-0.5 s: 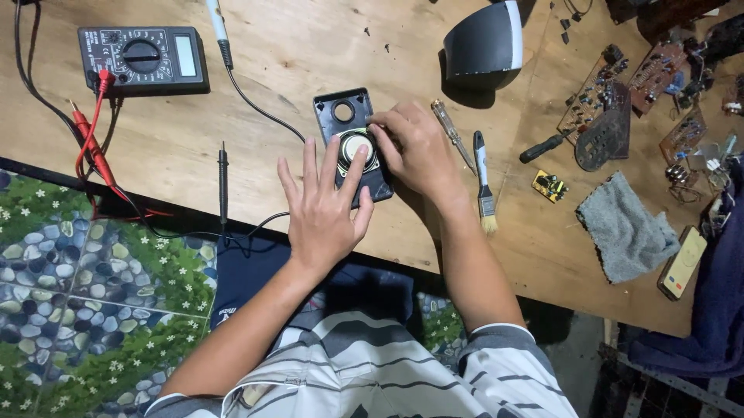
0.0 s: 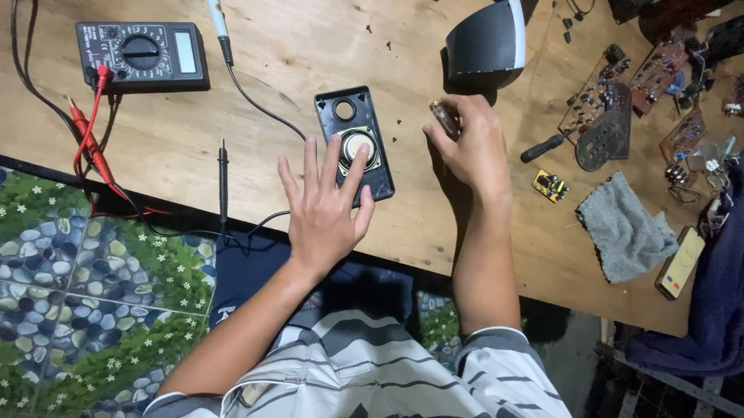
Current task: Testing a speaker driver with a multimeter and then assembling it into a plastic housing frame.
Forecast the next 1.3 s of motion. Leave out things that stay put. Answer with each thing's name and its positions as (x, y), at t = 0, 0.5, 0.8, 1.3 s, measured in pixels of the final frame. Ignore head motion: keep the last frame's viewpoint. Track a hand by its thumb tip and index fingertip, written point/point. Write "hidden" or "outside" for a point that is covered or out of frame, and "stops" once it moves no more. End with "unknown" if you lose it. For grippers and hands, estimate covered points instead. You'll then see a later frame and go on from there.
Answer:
clear-handled tester screwdriver: (450, 128) (477, 106) (494, 94) (458, 92)
right hand: (428, 127)/(441, 100) (463, 100)/(471, 88) (500, 83)/(511, 81) (477, 87)/(495, 66)

